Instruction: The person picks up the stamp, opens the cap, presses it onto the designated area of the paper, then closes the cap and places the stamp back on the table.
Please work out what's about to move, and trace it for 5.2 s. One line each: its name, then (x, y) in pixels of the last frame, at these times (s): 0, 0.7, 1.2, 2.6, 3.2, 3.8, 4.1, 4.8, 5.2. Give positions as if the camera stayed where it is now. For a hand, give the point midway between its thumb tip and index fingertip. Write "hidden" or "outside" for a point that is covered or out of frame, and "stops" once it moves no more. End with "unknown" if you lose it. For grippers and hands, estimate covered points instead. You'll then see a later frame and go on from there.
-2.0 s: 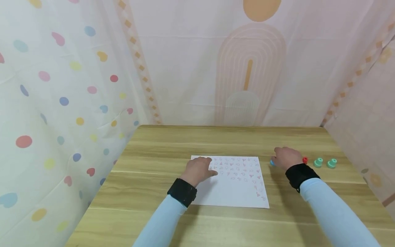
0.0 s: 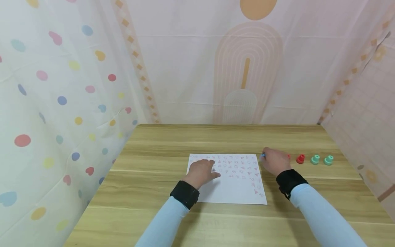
blue stamp: (264, 156) (250, 161) (241, 165) (231, 167) (236, 163) (245, 170) (247, 175) (247, 180) (246, 180)
blue stamp cap: hidden (247, 163) (238, 167) (226, 168) (223, 167) stops
left hand: (208, 169) (211, 169) (214, 169) (218, 172) (215, 171) stops
right hand: (253, 156) (240, 162) (230, 166) (219, 168) (226, 165) (233, 172) (235, 177) (236, 182) (236, 182)

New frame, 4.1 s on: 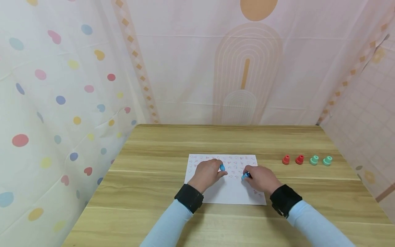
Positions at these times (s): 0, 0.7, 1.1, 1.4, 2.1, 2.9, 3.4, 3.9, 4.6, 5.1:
blue stamp: (246, 175) (247, 180) (246, 181) (245, 180) (245, 181) (245, 181) (245, 181) (245, 181) (245, 180) (247, 165)
right hand: (234, 177) (235, 183) (235, 183) (235, 183) (234, 182) (234, 182) (234, 182) (234, 182) (235, 182) (235, 168)

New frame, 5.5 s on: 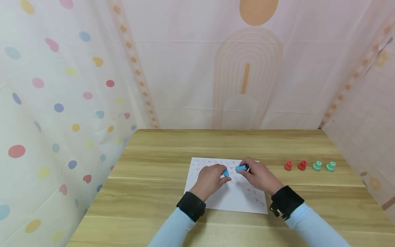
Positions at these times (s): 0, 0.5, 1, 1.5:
blue stamp: (241, 168) (235, 170) stops
right hand: (230, 170) (223, 172) stops

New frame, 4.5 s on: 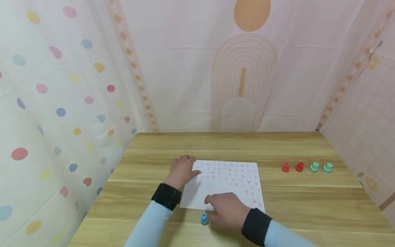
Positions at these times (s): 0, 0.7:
right hand: (197, 207) (226, 180)

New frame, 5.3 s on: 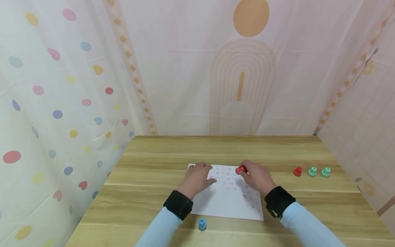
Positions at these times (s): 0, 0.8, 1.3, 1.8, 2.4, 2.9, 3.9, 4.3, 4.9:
red stamp: (242, 169) (226, 173) (224, 174) (225, 170) (234, 169) (241, 179) (247, 195) stops
red stamp cap: (238, 171) (222, 175) (220, 176) (219, 171) (212, 172) stops
left hand: (204, 174) (212, 175) (213, 178) (210, 176) (204, 175) (203, 176) stops
right hand: (230, 172) (214, 175) (213, 176) (213, 172) (222, 171) (228, 182) (235, 199) stops

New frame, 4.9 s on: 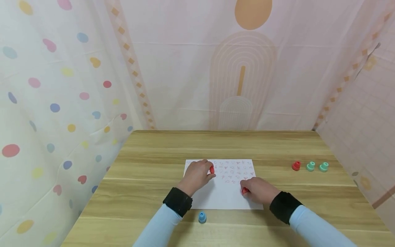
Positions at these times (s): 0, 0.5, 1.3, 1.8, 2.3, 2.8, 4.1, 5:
red stamp: (245, 191) (245, 191) (246, 191) (245, 191) (246, 191) (245, 191) (235, 162) (224, 166)
right hand: (234, 192) (234, 193) (234, 192) (234, 192) (234, 193) (234, 193) (223, 164) (211, 169)

